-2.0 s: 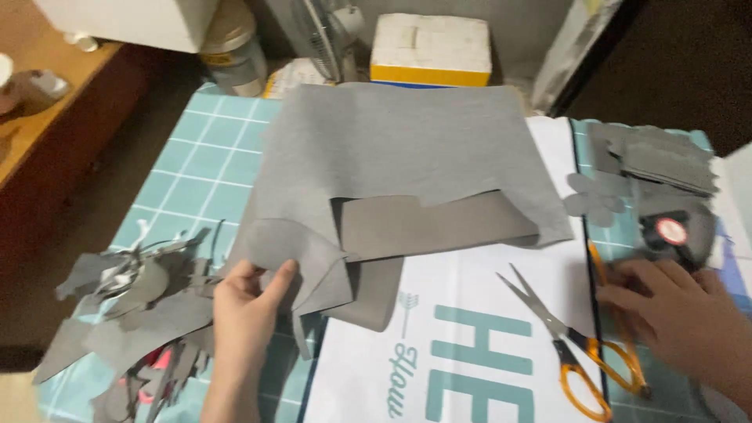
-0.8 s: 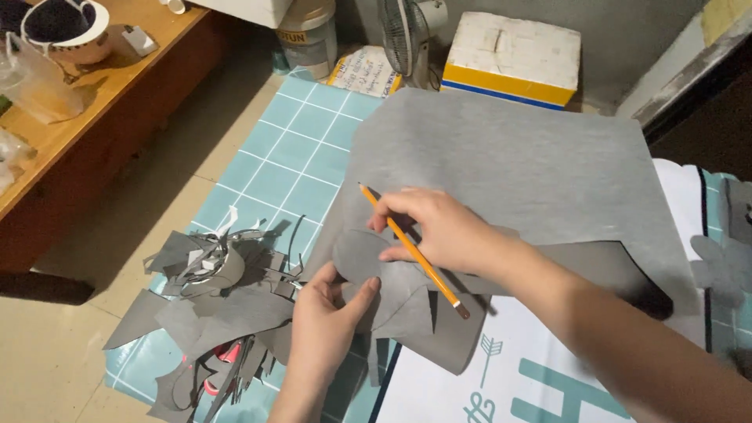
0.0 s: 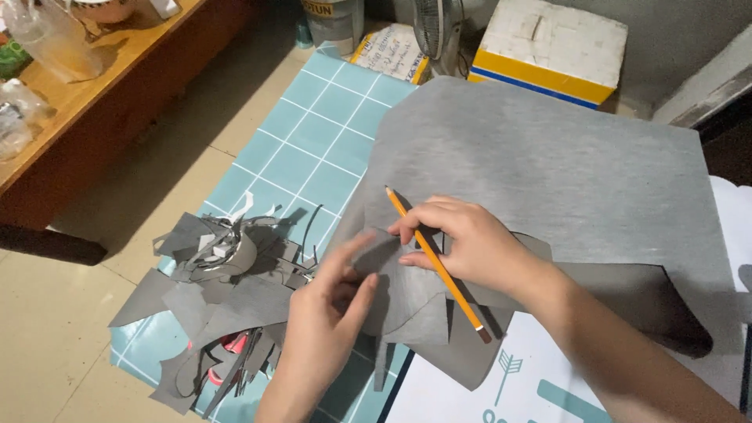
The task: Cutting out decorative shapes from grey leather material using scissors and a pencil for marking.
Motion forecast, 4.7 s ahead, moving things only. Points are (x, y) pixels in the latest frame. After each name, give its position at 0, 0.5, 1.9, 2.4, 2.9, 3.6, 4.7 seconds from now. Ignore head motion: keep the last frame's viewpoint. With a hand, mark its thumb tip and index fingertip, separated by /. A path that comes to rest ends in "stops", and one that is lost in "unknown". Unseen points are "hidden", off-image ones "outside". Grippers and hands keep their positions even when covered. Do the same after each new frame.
orange pencil: (437, 263) (524, 207) (470, 195) (469, 200) (469, 197) (476, 177) (472, 194)
left hand: (372, 280)/(376, 237) (387, 286)/(393, 257) (394, 290)/(385, 246) (396, 291)/(386, 246) (396, 292)/(386, 246) (407, 291)/(389, 246) (407, 291)/(394, 244)
right hand: (402, 264)/(410, 243) (466, 163)/(441, 199) (388, 198)/(432, 229) (385, 201)/(425, 233) (390, 199)/(433, 231) (405, 190)/(437, 228) (394, 195)/(432, 230)

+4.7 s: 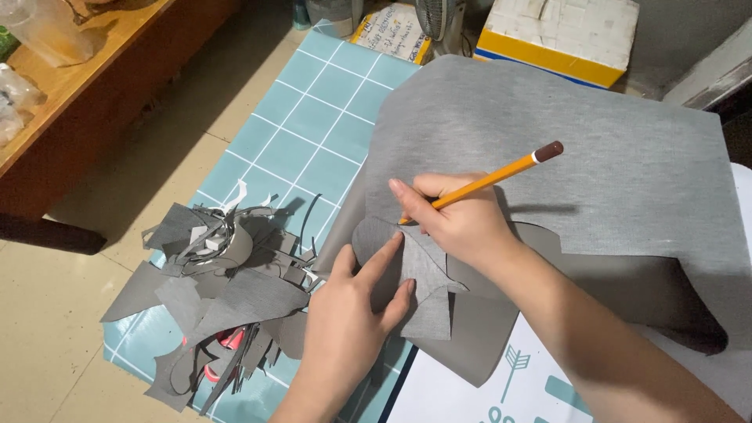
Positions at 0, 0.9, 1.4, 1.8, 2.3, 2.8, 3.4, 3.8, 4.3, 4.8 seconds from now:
orange pencil: (481, 183) (474, 165) (469, 179) (483, 178) (519, 226) (526, 244) (471, 194) (474, 194) (496, 187) (489, 181)
left hand: (410, 285)/(396, 236) (411, 286)/(396, 236) (410, 286)/(403, 243) (411, 286)/(402, 243) (408, 286)/(407, 248) (428, 287)/(407, 252) stops
right hand: (397, 184)/(437, 222) (413, 191)/(439, 230) (408, 193)/(442, 231) (421, 204)/(446, 244) (410, 225)/(416, 251) (420, 243)/(427, 265) (392, 201)/(427, 229) (400, 207)/(435, 232) (430, 216)/(468, 235) (439, 225)/(469, 240)

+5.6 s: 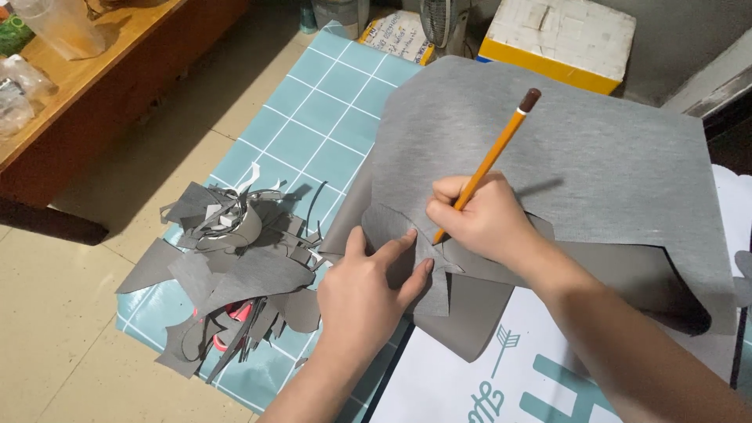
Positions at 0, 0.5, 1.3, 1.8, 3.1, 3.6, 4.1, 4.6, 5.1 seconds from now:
orange pencil: (486, 167) (479, 165) (478, 297) (471, 296) (487, 312) (489, 311) (500, 319) (507, 328) (500, 286)
left hand: (429, 266)/(409, 234) (429, 264)/(409, 235) (419, 267)/(402, 242) (394, 263)/(395, 237) (397, 260)/(391, 232) (393, 251)/(390, 225) (395, 255)/(390, 228) (395, 251)/(394, 227) (395, 252)/(391, 221)
right hand: (440, 204)/(470, 215) (442, 212)/(475, 215) (437, 270)/(438, 258) (437, 275)/(439, 262) (458, 282)/(463, 270) (459, 282)/(463, 269) (456, 284)/(472, 270) (432, 294)/(443, 319) (455, 244)/(431, 245)

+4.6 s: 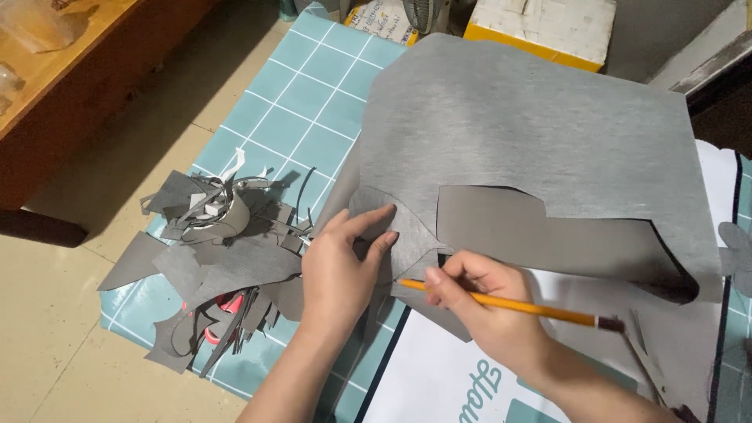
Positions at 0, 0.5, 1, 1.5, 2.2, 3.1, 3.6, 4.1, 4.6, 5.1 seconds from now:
orange pencil: (508, 304) (499, 263) (474, 234) (505, 269) (509, 286) (529, 278) (544, 274) (534, 279) (506, 293) (535, 281)
left hand: (391, 235)/(389, 210) (392, 235)/(386, 205) (393, 234)/(378, 196) stops
right hand: (432, 274)/(443, 299) (453, 223)/(429, 226) (433, 201)/(424, 224) (463, 231)/(441, 264) (462, 247)/(473, 303) (482, 237)/(485, 290) (494, 227)/(485, 276) (487, 233)/(468, 275) (457, 253)/(444, 295) (484, 234)/(469, 277)

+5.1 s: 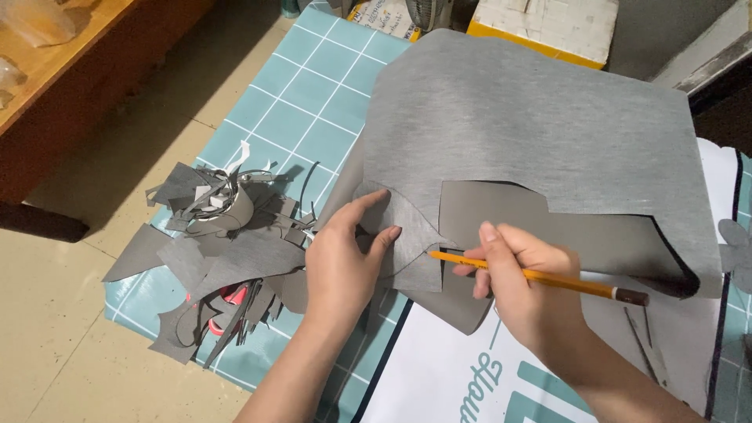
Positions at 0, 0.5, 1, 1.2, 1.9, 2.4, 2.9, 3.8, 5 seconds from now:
orange pencil: (536, 276) (525, 283) (606, 274) (669, 285) (643, 371) outside outside (680, 360) (680, 360)
grey heart-shaped template: (397, 230) (396, 230) (395, 228) (345, 211) (507, 402) outside outside outside outside
left hand: (393, 230)/(384, 196) (392, 230)/(382, 196) (389, 227)/(378, 193) (338, 212)/(335, 188) outside/(457, 368) (588, 407)/(599, 388) (560, 383)/(572, 390) (392, 300)/(407, 286) (389, 218)/(378, 222)
right hand: (486, 229)/(471, 272) (475, 237)/(476, 290) (556, 215)/(526, 257) (691, 241)/(635, 274) outside/(644, 412) outside outside outside unknown

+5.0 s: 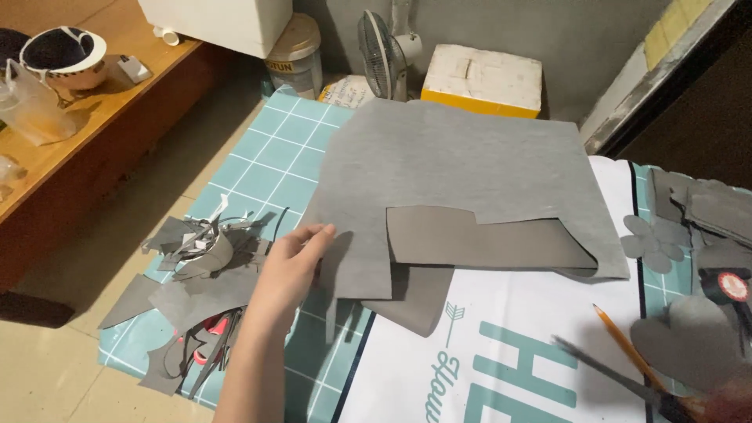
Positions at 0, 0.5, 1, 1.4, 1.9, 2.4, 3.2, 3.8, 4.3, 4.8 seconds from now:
orange-handled scissors: hidden (473, 246) (438, 199) (429, 200) (420, 201) (396, 197) (392, 198) (679, 344) hidden hidden
large grey leather sheet: (452, 179) (451, 176) (452, 172) (449, 167) (447, 171) (449, 163) (453, 165) (482, 174) (468, 177) (463, 142)
small grey leather piece with thin tail: hidden hidden hidden hidden hidden hidden (355, 254) (564, 358) outside outside
left hand: (332, 227)/(330, 237) (342, 238)/(335, 221) (345, 238)/(325, 220) (348, 231)/(343, 214) (347, 235)/(318, 225) (356, 229)/(338, 200) (353, 231)/(281, 204) (416, 171)/(404, 198) (385, 159)/(337, 146) (364, 105)/(340, 78)

